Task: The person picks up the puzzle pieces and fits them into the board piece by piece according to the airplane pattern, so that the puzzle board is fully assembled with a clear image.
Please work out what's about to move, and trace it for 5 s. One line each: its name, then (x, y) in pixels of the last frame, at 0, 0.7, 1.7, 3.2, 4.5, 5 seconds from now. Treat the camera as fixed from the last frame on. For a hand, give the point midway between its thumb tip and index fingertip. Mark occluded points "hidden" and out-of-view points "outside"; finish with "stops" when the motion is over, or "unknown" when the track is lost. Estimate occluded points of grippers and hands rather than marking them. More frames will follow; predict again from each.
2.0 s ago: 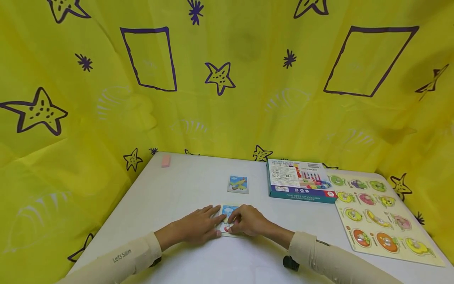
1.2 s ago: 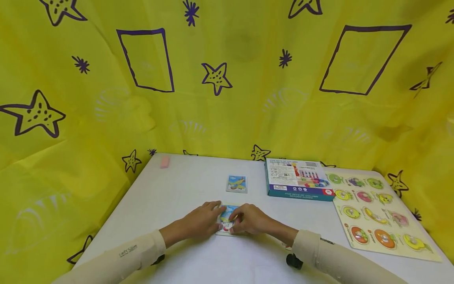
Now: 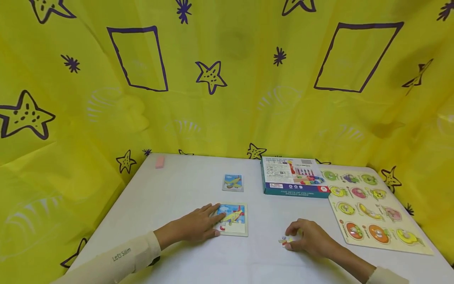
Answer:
yellow, red and blue jigsaw piece: (286, 241) (287, 242) (274, 233) (230, 221) (229, 226) (230, 227)
right hand: (289, 244) (292, 245) (274, 238) (232, 223) (235, 228) (236, 229)

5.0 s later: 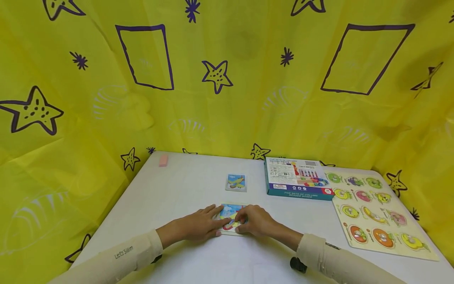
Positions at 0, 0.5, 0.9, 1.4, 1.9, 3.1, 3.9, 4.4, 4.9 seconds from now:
yellow and light blue jigsaw piece: hidden hidden hidden (319, 245) (319, 246) (320, 246) (320, 245) (308, 240) (273, 233)
right hand: (239, 229) (239, 229) (245, 223) (293, 228) (320, 247) (321, 247) (322, 248) (309, 239) (276, 230)

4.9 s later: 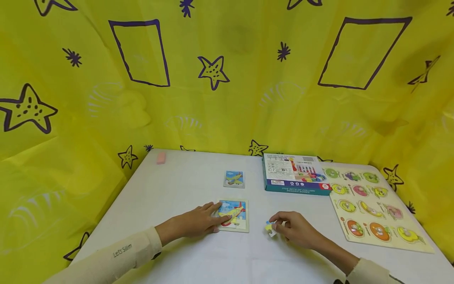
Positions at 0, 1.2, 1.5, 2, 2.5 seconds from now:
yellow and light blue jigsaw piece: (271, 229) (240, 222) stops
right hand: (274, 226) (247, 225) stops

